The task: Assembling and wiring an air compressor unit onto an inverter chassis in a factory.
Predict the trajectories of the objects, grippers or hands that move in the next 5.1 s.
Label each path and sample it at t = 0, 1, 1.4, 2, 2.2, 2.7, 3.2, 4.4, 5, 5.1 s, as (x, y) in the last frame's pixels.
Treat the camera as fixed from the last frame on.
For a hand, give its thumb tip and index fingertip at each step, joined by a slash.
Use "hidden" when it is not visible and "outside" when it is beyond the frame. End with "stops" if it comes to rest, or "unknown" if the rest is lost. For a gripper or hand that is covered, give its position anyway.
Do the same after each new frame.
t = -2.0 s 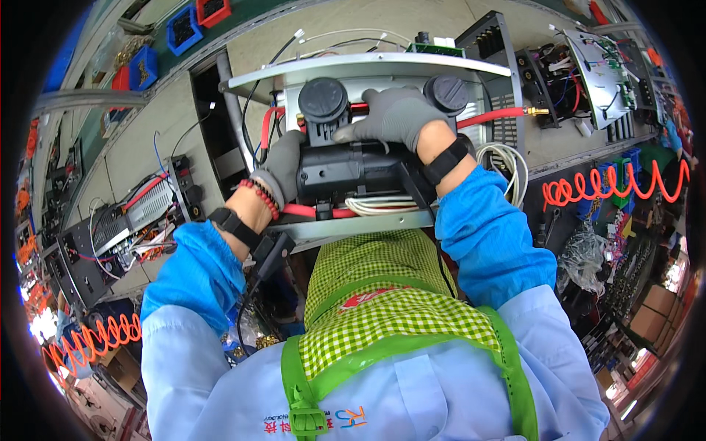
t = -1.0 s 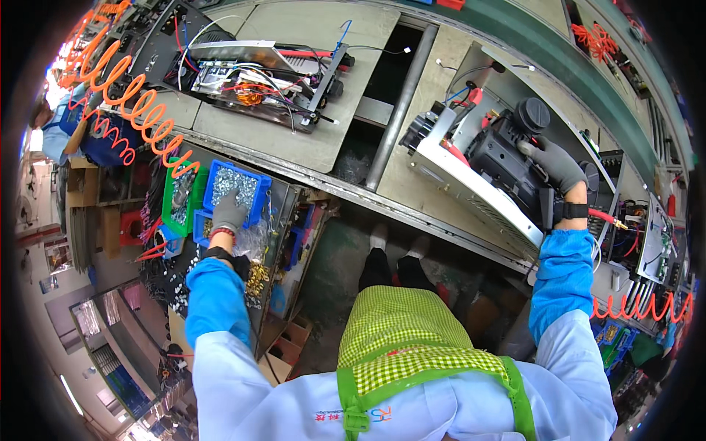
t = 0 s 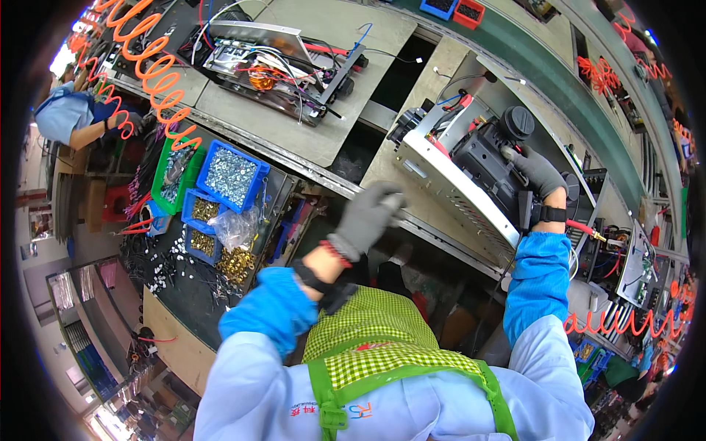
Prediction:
black twin-cylinder air compressor: (499, 173) (490, 169) stops
left hand: (393, 196)/(395, 190) (447, 194)/(438, 189) (443, 191)/(434, 185) (444, 195)/(437, 192) (450, 195)/(441, 193) (432, 189)/(432, 188) (437, 192)/(436, 190) (437, 187)/(446, 194) (448, 193)/(447, 198) (446, 191)/(448, 197)

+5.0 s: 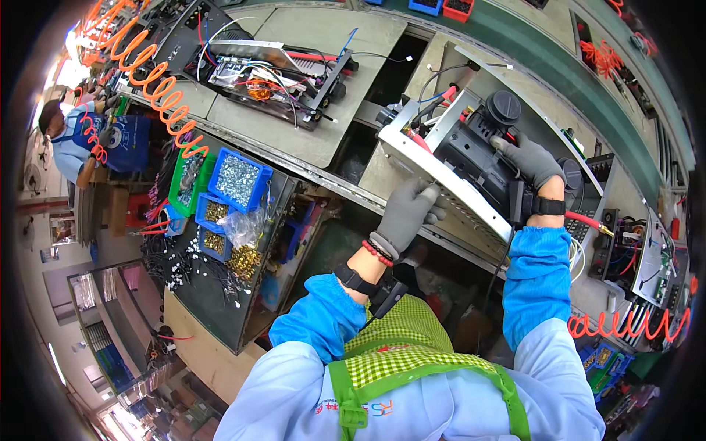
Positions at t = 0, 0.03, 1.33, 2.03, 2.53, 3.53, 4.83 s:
black twin-cylinder air compressor: (487, 161) (487, 161) (484, 165) (485, 164) (491, 164) hidden (512, 186)
pneumatic screwdriver with orange coiled hose: (189, 176) (189, 176) (189, 176) (189, 176) (189, 176) (203, 173) (411, 305)
left hand: (436, 187)/(437, 193) (434, 185)/(438, 192) (438, 191)/(422, 180) (435, 192)/(406, 168) (336, 252)/(335, 230) (260, 188)/(262, 184) (387, 218)/(398, 207)
right hand: (493, 141)/(513, 142) (493, 142)/(512, 142) (492, 141)/(512, 140) (492, 142)/(512, 143) (497, 142)/(516, 142) (205, 173)/(197, 166) (388, 347)/(412, 317)

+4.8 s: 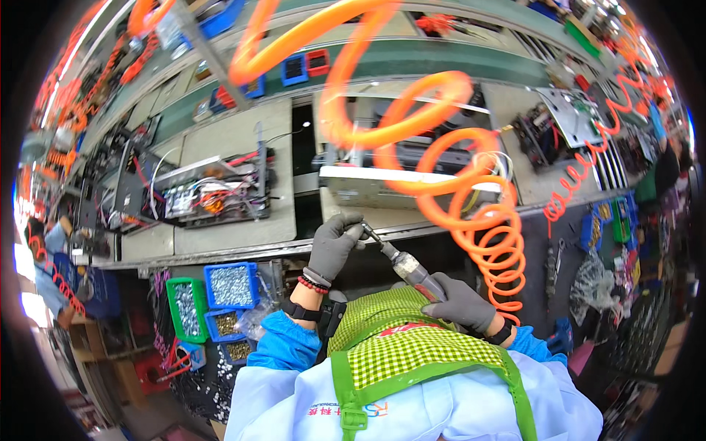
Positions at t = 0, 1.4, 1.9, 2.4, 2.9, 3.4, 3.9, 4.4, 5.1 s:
pneumatic screwdriver with orange coiled hose: (417, 276) (447, 265) (447, 267) (449, 267) (449, 259) (446, 259) (452, 252) (461, 250) (463, 266)
left hand: (358, 227)/(360, 217) (413, 210)/(420, 209) (418, 211)/(432, 208) (434, 214)/(442, 219) (431, 203)/(439, 207) (435, 204)/(442, 207) (423, 213)/(432, 213) (432, 205)/(433, 214) (443, 206)/(447, 218)
right hand: (423, 312)/(424, 284) (436, 305)/(437, 284) (443, 304)/(446, 287) (437, 290)/(443, 284) (435, 274)/(439, 275) (435, 274)/(436, 274) (441, 268)/(443, 272) (453, 269)/(455, 269) (452, 293)/(463, 290)

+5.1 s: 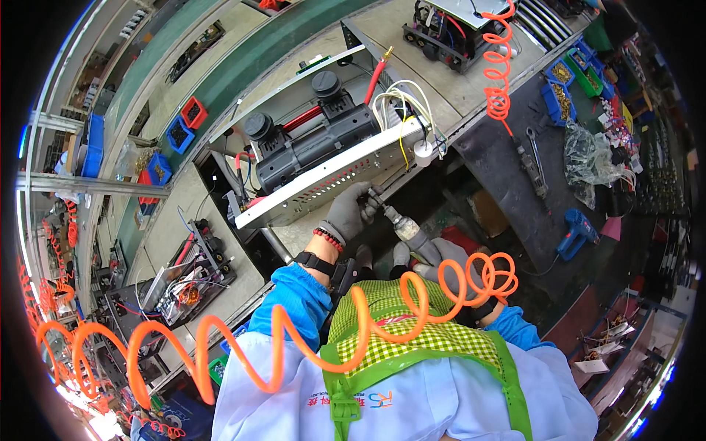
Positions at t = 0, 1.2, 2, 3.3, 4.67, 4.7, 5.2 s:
pneumatic screwdriver with orange coiled hose: (416, 238) (413, 213) (384, 263) (322, 257) (329, 255) stops
left hand: (367, 183)/(377, 192) (365, 193)/(370, 185) (329, 206)/(340, 196) (304, 210)/(312, 210) (300, 212)/(291, 178) (298, 211)/(290, 178) (290, 210)/(283, 174)
right hand: (419, 270)/(433, 258) (414, 243)/(419, 240) (392, 285)/(391, 263) (310, 277)/(314, 263) (328, 286)/(331, 275) (326, 284)/(329, 274) (326, 278)/(330, 269)

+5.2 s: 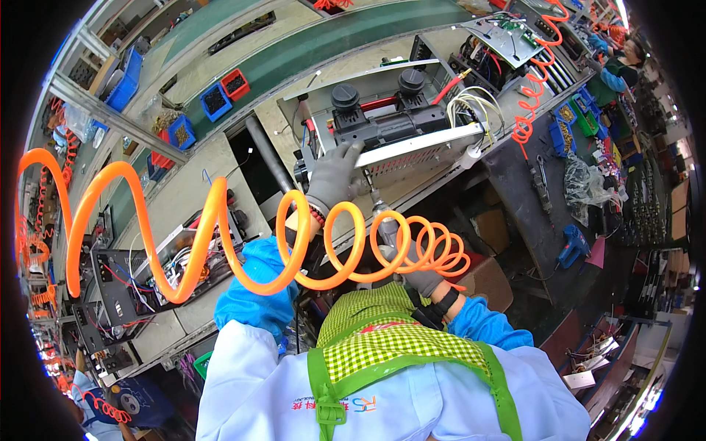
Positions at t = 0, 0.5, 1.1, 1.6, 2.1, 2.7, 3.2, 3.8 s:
pneumatic screwdriver with orange coiled hose: (389, 228) (391, 286) (240, 371) hidden hidden hidden hidden hidden
white wire bundle with connectors: (473, 109) (473, 109) (473, 109) (473, 109) (473, 109) (424, 72) (430, 92) (414, 129)
left hand: (356, 182)/(359, 145) (379, 297)/(393, 266) (261, 381)/(249, 383) (253, 348)/(247, 343) (310, 252)/(305, 244) (445, 61)/(447, 72) (436, 78)/(424, 72) (415, 73)/(413, 75)
right hand: (383, 253)/(382, 248) (397, 297)/(384, 273) (319, 294)/(301, 274) (378, 187)/(378, 160) (487, 129)/(489, 111) (489, 38)/(489, 20) (439, 50)/(432, 54) (418, 85)/(421, 92)

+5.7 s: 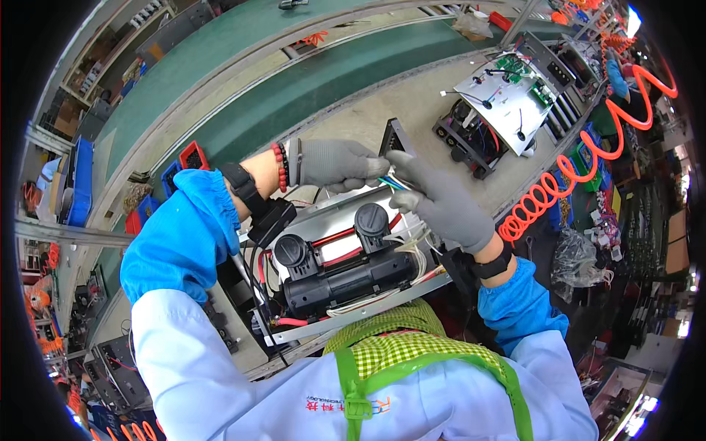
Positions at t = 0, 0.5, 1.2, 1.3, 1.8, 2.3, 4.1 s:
white wire bundle with connectors: (410, 215) (402, 226) (384, 232) (389, 229) (391, 231) (395, 228) (488, 302)
left hand: (390, 167)/(370, 189) (397, 182)/(382, 203) (382, 169)/(388, 167) (389, 174)/(396, 172) (388, 180)/(391, 173) (374, 164)/(379, 157) (464, 276)/(480, 227)
right hand: (397, 193)/(393, 161) (403, 198)/(400, 182) (389, 194)/(387, 200) (390, 188)/(386, 195) (383, 193)/(390, 197) (390, 197)/(395, 194) (464, 359)/(453, 345)

